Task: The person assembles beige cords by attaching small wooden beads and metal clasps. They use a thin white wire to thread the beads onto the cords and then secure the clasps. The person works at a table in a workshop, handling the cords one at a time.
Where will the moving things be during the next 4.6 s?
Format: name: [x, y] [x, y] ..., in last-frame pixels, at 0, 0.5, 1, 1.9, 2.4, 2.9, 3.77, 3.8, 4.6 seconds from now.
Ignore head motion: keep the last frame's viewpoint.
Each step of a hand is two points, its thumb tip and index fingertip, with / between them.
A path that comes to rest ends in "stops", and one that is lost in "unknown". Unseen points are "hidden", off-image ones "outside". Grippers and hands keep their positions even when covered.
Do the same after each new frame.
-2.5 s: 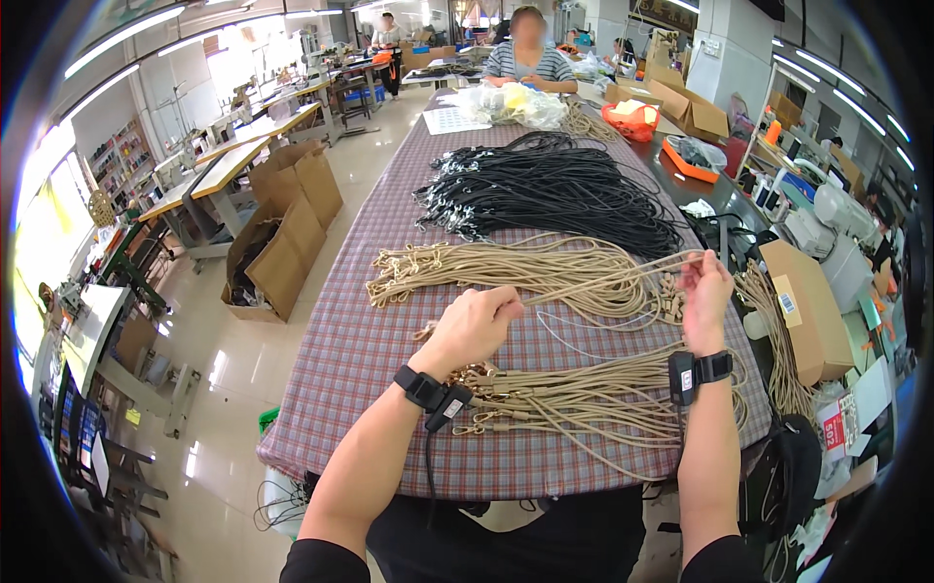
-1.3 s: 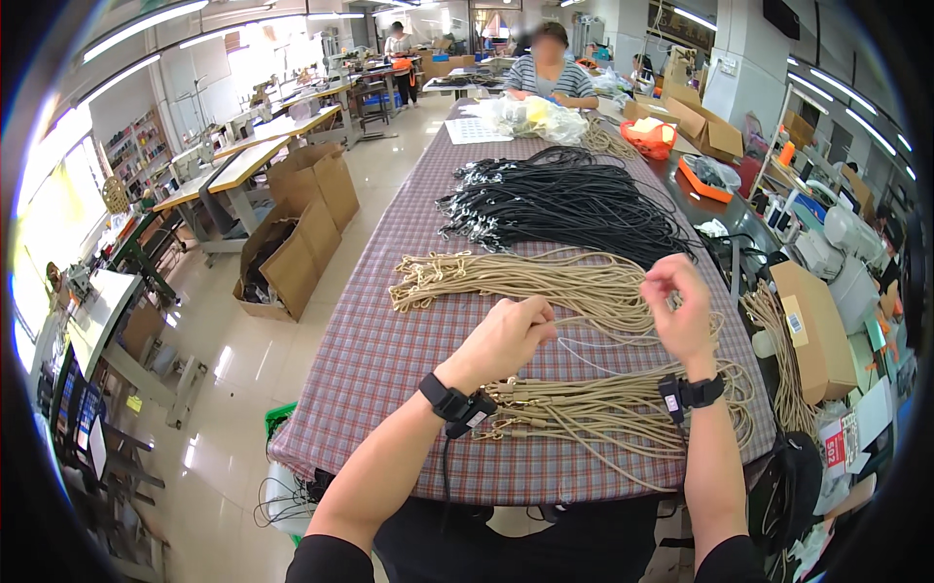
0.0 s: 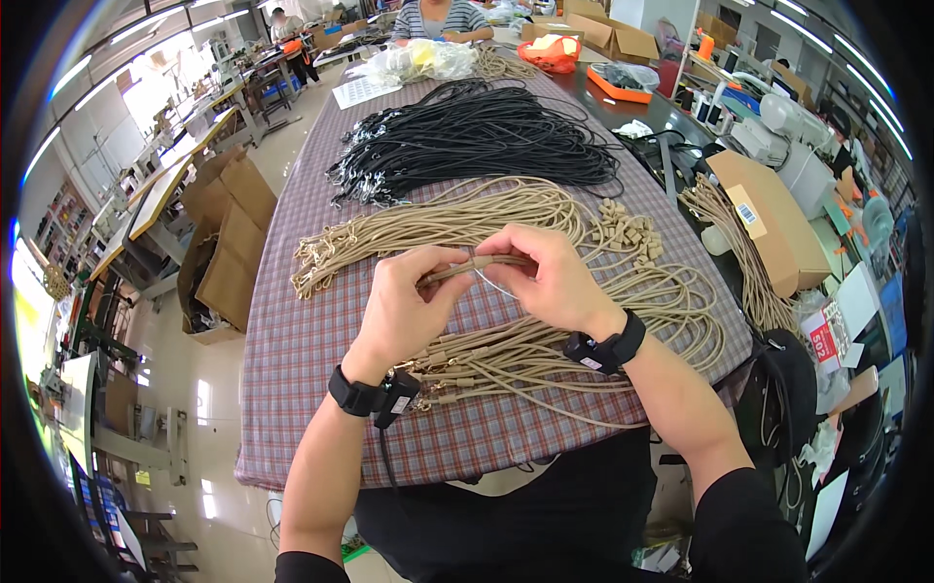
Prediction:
beige cord with bead and metal clasp: [489, 261] [491, 259] [490, 274] [511, 277] [503, 266] [506, 259] [481, 261] stops
left hand: [459, 278]/[461, 264] [458, 272]/[461, 268] [468, 282]/[467, 286] [488, 280]/[489, 280] [488, 275]/[484, 275] [481, 267]/[477, 263] [456, 269]/[461, 265] [456, 267]/[462, 265] [462, 275]/[472, 274]
right hand: [490, 275]/[484, 256] [493, 271]/[491, 254] [486, 289]/[484, 275] [509, 252]/[506, 282] [501, 270]/[506, 280] [511, 255]/[511, 258] [488, 266]/[482, 263] stops

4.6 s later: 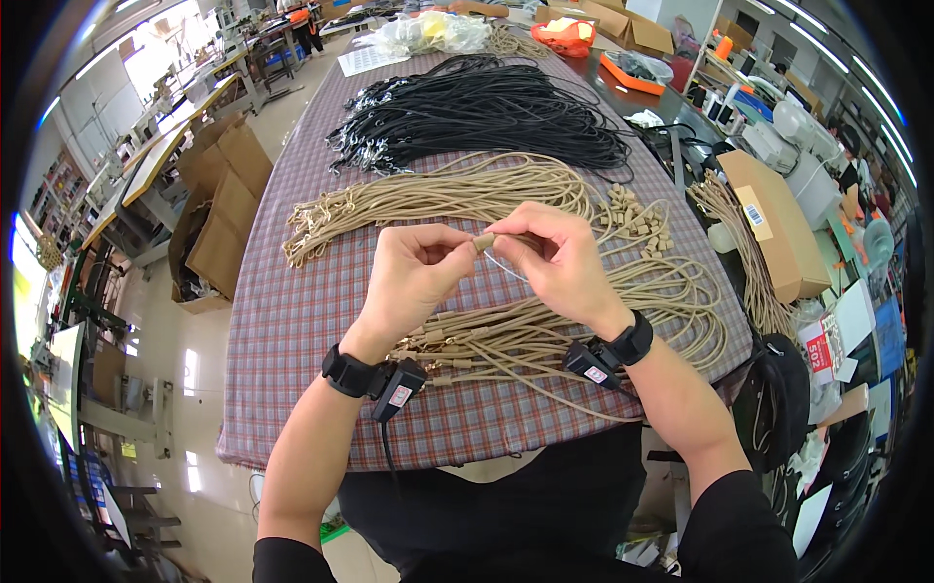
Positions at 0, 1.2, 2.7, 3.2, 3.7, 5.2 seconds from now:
beige cord with bead and metal clasp: [493, 240] [495, 241] [487, 249] [487, 248] [486, 252] [546, 310]
thin white threading wire: [506, 270] [506, 270] hidden hidden hidden [486, 257]
left hand: [469, 250]/[478, 249] [470, 259]/[474, 224] [463, 254]/[464, 254] [469, 247]/[474, 252] [468, 243]/[478, 246] [432, 266]/[445, 234]
right hand: [495, 246]/[489, 238] [499, 244]/[495, 240] [496, 254]/[495, 247] [495, 252]/[492, 256] [499, 258]/[493, 265] [515, 285]/[524, 270]

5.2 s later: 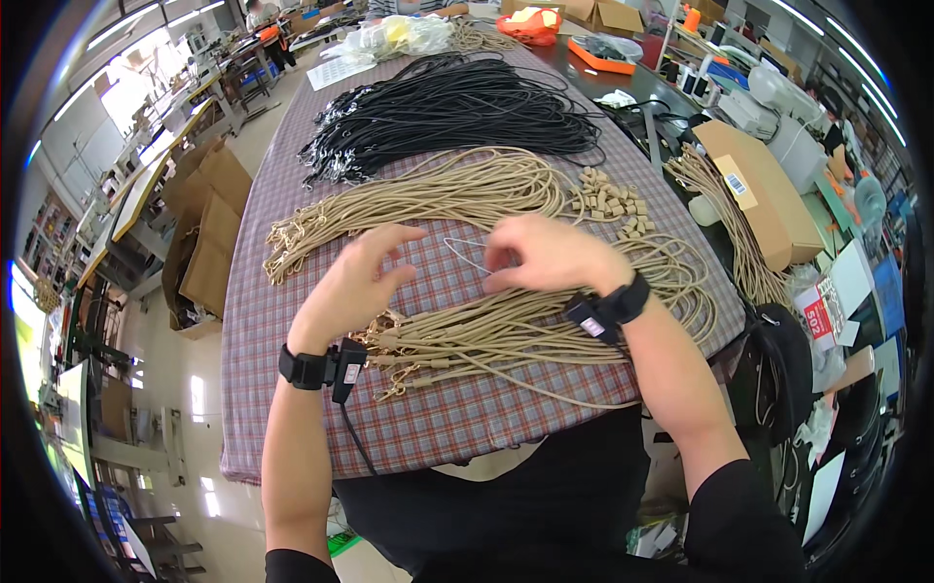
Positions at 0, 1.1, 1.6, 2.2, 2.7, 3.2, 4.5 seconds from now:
thin white threading wire: [467, 255] [498, 213] [438, 233] [466, 249] stops
left hand: [412, 270]/[422, 236] [441, 269]/[435, 269] [379, 264]/[365, 268] [385, 265]/[367, 263] [373, 256]/[356, 257] [356, 242]/[338, 245] [364, 249]/[346, 253]
right hand: [498, 281]/[507, 265] [467, 229]/[463, 240] [638, 161]/[622, 152] [631, 535]/[631, 531] [614, 532]/[614, 526] [599, 532]/[611, 534] [610, 558]/[605, 558]

